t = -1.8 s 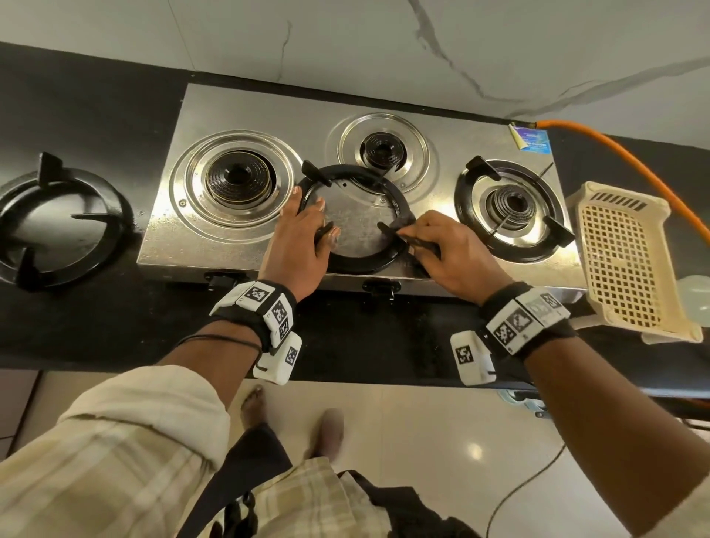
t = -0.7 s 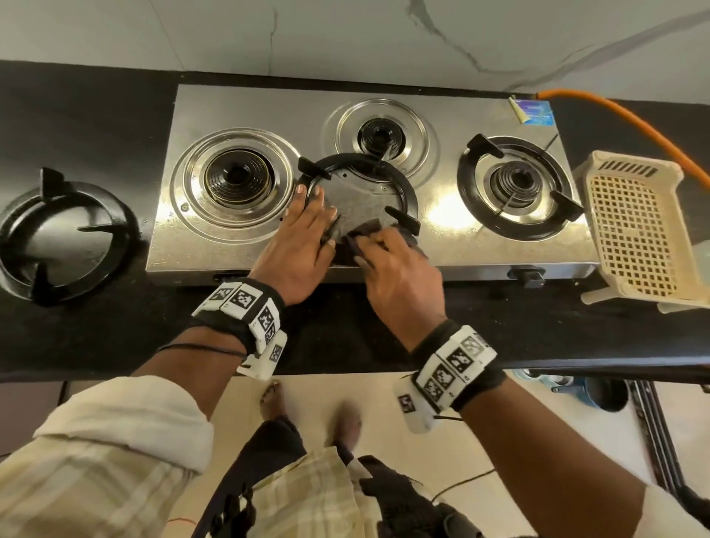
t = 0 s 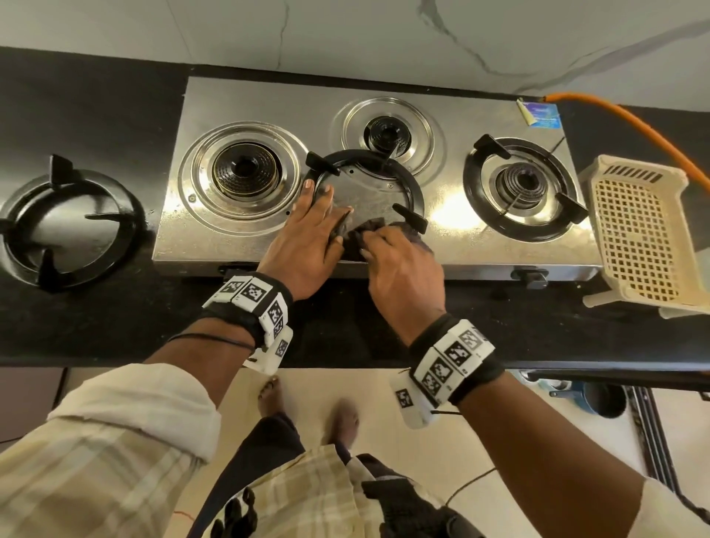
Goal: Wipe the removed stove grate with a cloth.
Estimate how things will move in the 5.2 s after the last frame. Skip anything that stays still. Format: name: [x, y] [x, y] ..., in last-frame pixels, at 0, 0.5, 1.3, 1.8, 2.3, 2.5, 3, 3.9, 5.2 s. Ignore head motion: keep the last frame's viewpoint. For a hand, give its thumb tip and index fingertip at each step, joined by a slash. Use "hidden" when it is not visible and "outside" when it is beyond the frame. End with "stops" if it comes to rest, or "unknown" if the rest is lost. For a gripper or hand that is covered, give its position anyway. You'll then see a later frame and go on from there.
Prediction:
black four-prong stove grate: [364, 204] [366, 206] [364, 206] [371, 205] [344, 195] [339, 194] [387, 224] [371, 208] [379, 213]
dark wiping cloth: [372, 235] [393, 203] [400, 212] [397, 218] [475, 174] [474, 168] [460, 193] [403, 224] [407, 235]
left hand: [340, 236]/[344, 201] [343, 237]/[346, 206] [341, 238]/[343, 201] [333, 231]/[345, 198] [294, 201]/[301, 178] [297, 199]/[300, 176] [344, 203]/[357, 187] [369, 235]/[357, 201] [394, 264]/[358, 209]
right hand: [370, 250]/[367, 238] [404, 216]/[400, 198] [406, 222]/[403, 202] [391, 216]/[411, 225] [482, 151]/[472, 161] [481, 143]/[476, 153] [456, 200]/[452, 188] [400, 230]/[412, 225] [409, 246]/[410, 230]

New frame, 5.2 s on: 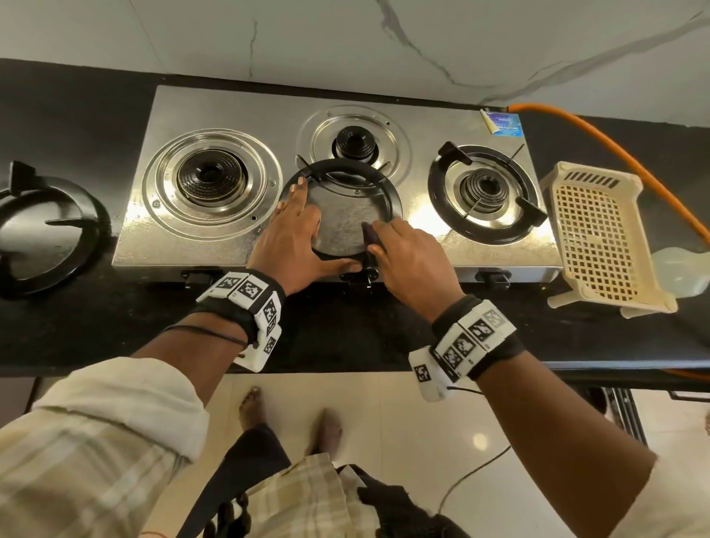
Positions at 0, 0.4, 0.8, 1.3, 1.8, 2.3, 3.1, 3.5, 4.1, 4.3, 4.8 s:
dark wiping cloth: [371, 238] [397, 197] [389, 222] [382, 185] [393, 187] [408, 184] [386, 199] [366, 159] [350, 172] [380, 174] [349, 181]
left hand: [357, 266]/[323, 214] [356, 268]/[320, 236] [356, 265]/[317, 239] [355, 268]/[315, 245] [357, 274]/[319, 246] [354, 279]/[320, 249] [355, 276]/[323, 244] [354, 274]/[324, 241] [352, 277]/[319, 244] [355, 275]/[323, 245] [357, 273]/[326, 240]
right hand: [372, 249]/[374, 234] [413, 190]/[411, 182] [398, 236]/[389, 220] [398, 188]/[391, 181] [401, 208]/[394, 188] [421, 177]/[413, 169] [396, 198]/[390, 189] [361, 144]/[367, 161] [365, 176]/[367, 174] [384, 172]/[401, 183] [343, 149]/[336, 166]

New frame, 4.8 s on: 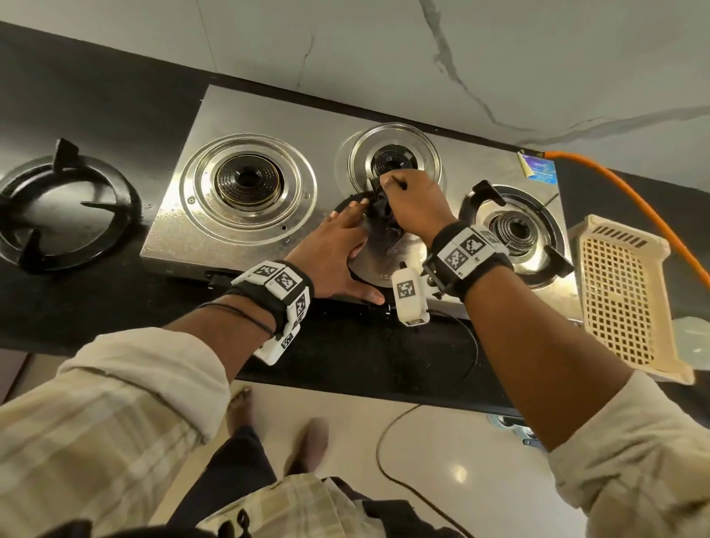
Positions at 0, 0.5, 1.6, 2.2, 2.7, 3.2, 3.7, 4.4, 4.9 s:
black four-prong stove grate: [385, 247] [386, 248] [376, 247] [382, 249] [383, 250] [381, 252] [402, 160] [392, 170] [391, 172]
dark wiping cloth: [384, 206] [407, 185] [376, 146] [375, 192] [463, 238] [457, 238] [474, 151] [460, 205] [444, 216]
left hand: [379, 299]/[353, 262] [377, 258]/[369, 212] [339, 259]/[330, 257] [343, 256]/[335, 255] [345, 264]/[337, 263] [339, 262]/[333, 258] [365, 155]/[353, 152] [361, 177]/[357, 177] [347, 158]/[349, 155]
right hand: [383, 175]/[373, 190] [416, 158]/[406, 163] [392, 136]/[386, 126] [365, 195]/[383, 200] [452, 233]/[452, 213] [433, 233]/[433, 229] [458, 150]/[461, 132] [440, 177]/[447, 188] [424, 179]/[432, 190]

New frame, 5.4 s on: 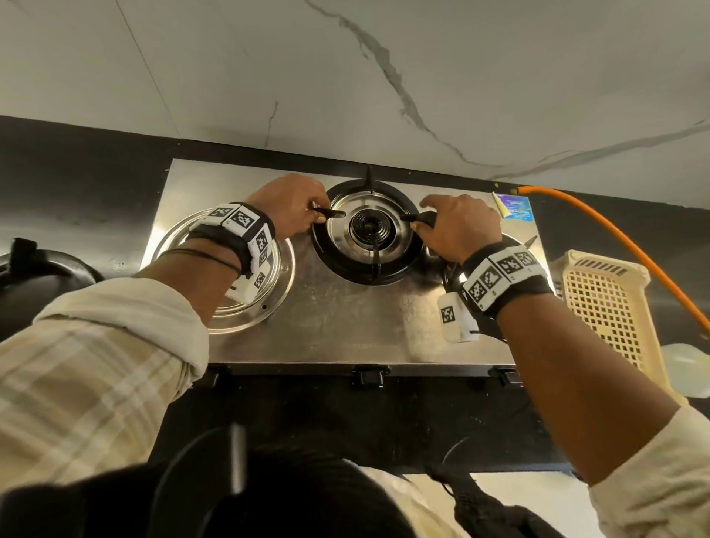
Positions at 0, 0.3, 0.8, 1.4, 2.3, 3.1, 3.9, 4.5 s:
black four-prong stove grate: [367, 231] [369, 234] [363, 231] [378, 214] [400, 182] [371, 221] [368, 233] [368, 234]
dark wiping cloth: [430, 233] [435, 267] [428, 294] [438, 272] [470, 214] [470, 241] [439, 268] [425, 300]
left hand: [323, 212]/[328, 208] [332, 206]/[335, 200] [360, 265]/[343, 252] [350, 217]/[350, 215] [358, 152]/[355, 162] [339, 221]/[336, 224] [338, 247]/[338, 248] [339, 257]/[338, 250]
right hand: [418, 217]/[426, 202] [418, 231]/[429, 233] [404, 233]/[418, 244] [418, 210]/[427, 223] [471, 163]/[473, 192] [475, 196]/[479, 225] [433, 230]/[437, 246] [416, 264]/[417, 281]

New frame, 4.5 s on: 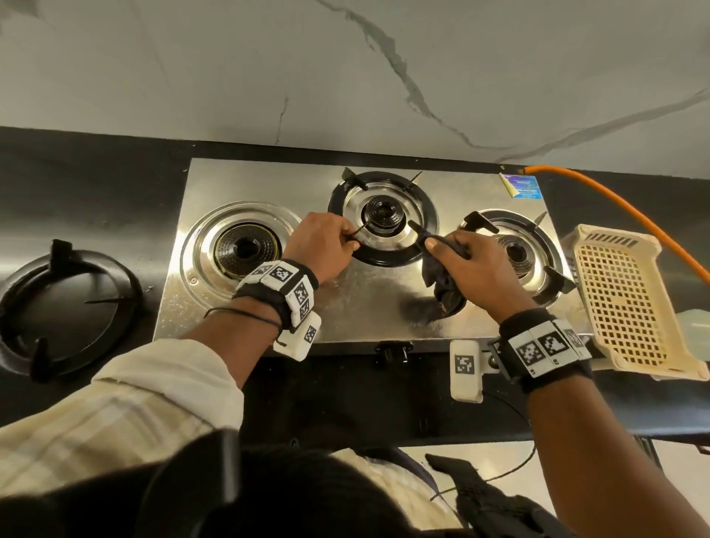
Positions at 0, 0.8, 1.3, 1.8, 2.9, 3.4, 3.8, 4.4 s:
black four-prong stove grate: [64, 312] [43, 324] [40, 312] [42, 308] [38, 327] [62, 323] [66, 324] [56, 321]
dark wiping cloth: [444, 275] [239, 317] [106, 336] [84, 322] [47, 342] [67, 296] [75, 357] [89, 318]
left hand: [358, 239]/[356, 234] [50, 357]/[19, 344] [42, 365]/[46, 326] [50, 361]/[47, 327] outside/[17, 347] outside/[14, 336] [2, 346]/[17, 331] outside/[13, 313]
right hand: [434, 240]/[435, 257] [225, 288]/[228, 287] [76, 363]/[74, 341] [91, 329]/[98, 306] [35, 346]/[53, 328] [67, 315]/[65, 294] [50, 378]/[65, 355] [80, 329]/[92, 320]

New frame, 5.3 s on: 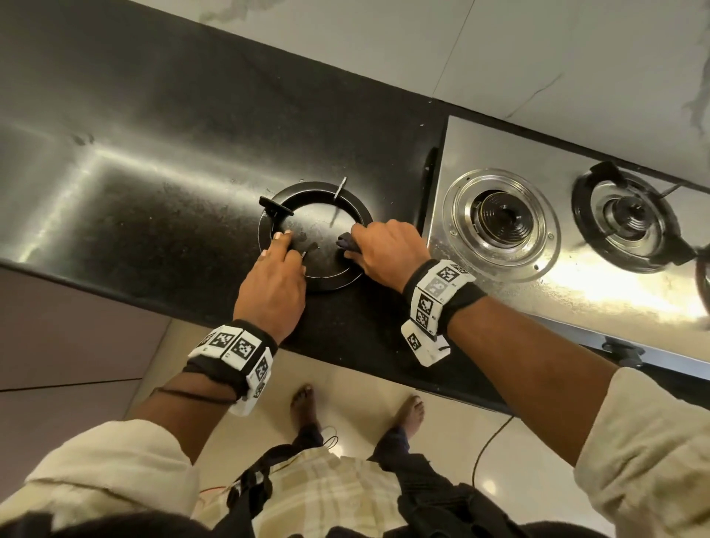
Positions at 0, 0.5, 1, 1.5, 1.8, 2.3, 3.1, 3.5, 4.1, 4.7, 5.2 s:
black four-prong stove grate: [315, 235] [329, 245] [316, 237] [322, 244] [321, 242] [319, 269] [320, 249] [312, 244] [318, 249] [317, 250] [310, 254]
dark wiping cloth: [347, 243] [369, 266] [360, 226] [358, 273] [376, 224] [338, 296] [348, 260] [376, 229] [358, 271] [355, 287] [353, 242]
left hand: [300, 269]/[298, 271] [295, 268]/[294, 272] [274, 257]/[269, 257] [279, 253]/[276, 251] [276, 254]/[271, 255] [277, 258]/[277, 246] [295, 269]/[290, 278] [274, 269]/[269, 275] [279, 265]/[274, 266] [280, 262]/[274, 264] [312, 264]/[286, 241]
right hand: [346, 248]/[362, 238] [365, 275]/[367, 262] [365, 230]/[355, 218] [354, 280]/[351, 258] [383, 224]/[381, 226] [345, 287]/[335, 271] [342, 265]/[362, 261] [374, 221]/[374, 221] [350, 280]/[351, 274] [348, 290]/[347, 290] [354, 252]/[357, 237]

